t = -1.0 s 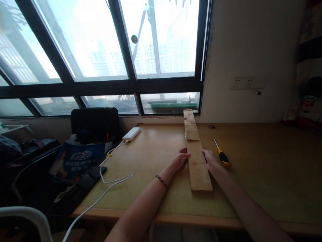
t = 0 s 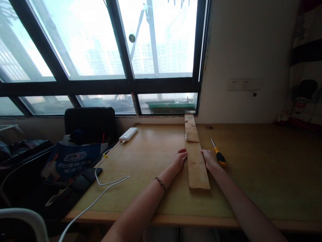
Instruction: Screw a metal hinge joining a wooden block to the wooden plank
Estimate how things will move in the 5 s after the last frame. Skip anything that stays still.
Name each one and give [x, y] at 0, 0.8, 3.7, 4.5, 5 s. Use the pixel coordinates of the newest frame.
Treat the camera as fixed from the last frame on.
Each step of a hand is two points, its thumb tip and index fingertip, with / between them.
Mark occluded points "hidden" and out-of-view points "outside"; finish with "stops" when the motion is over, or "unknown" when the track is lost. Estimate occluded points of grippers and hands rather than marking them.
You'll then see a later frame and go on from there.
long wooden plank: [194, 152] [196, 152] hidden [196, 152] [225, 136]
small wooden block with metal hinge: [192, 135] [193, 135] [191, 133] [193, 135] [221, 117]
left hand: [188, 154]/[185, 149] [191, 155]/[187, 148] [189, 147]/[188, 141] [193, 156]/[193, 150] [226, 150]/[221, 140]
right hand: [200, 152]/[200, 152] [202, 147]/[202, 146] unknown

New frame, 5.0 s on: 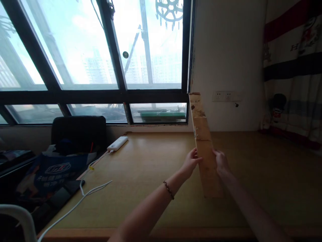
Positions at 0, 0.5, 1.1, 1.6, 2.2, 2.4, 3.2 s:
long wooden plank: [204, 146] [227, 132] [228, 132] stops
yellow and black screwdriver: [203, 161] [203, 161] [203, 161] [203, 161] [203, 161] [208, 161] [217, 158]
small wooden block with metal hinge: [202, 128] [225, 120] [227, 121] stops
left hand: [205, 160]/[202, 149] [229, 154]/[222, 143] [226, 157]/[219, 144] [195, 164]/[195, 153] [181, 161]/[178, 170] [182, 164]/[179, 174] [183, 166]/[180, 175]
right hand: [211, 149]/[209, 150] [233, 138]/[233, 140] [234, 136]/[234, 138] unknown

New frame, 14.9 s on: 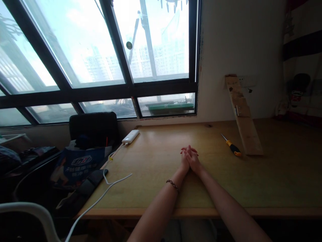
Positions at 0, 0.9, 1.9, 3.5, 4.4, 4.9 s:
long wooden plank: [244, 118] [244, 118] hidden [219, 118] [195, 148] [195, 149]
small wooden block with metal hinge: [242, 108] [242, 108] hidden [218, 105] [192, 132] [192, 133]
left hand: [190, 147]/[196, 152] [193, 150]/[193, 147] [212, 157]/[211, 165] [221, 144]/[218, 133] [193, 162]/[195, 155] [193, 161]/[193, 155]

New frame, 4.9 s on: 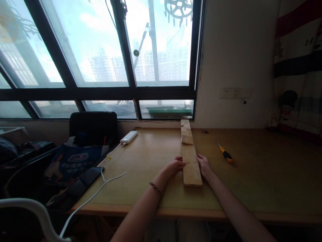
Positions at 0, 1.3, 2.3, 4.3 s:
yellow and black screwdriver: [224, 153] [224, 150] [204, 142] [193, 119]
left hand: [187, 165]/[188, 159] [186, 159]/[187, 154] [185, 145]/[185, 139] unknown
right hand: [194, 156]/[193, 155] [224, 150]/[224, 147] [205, 142]/[205, 137] [191, 117]/[185, 117]

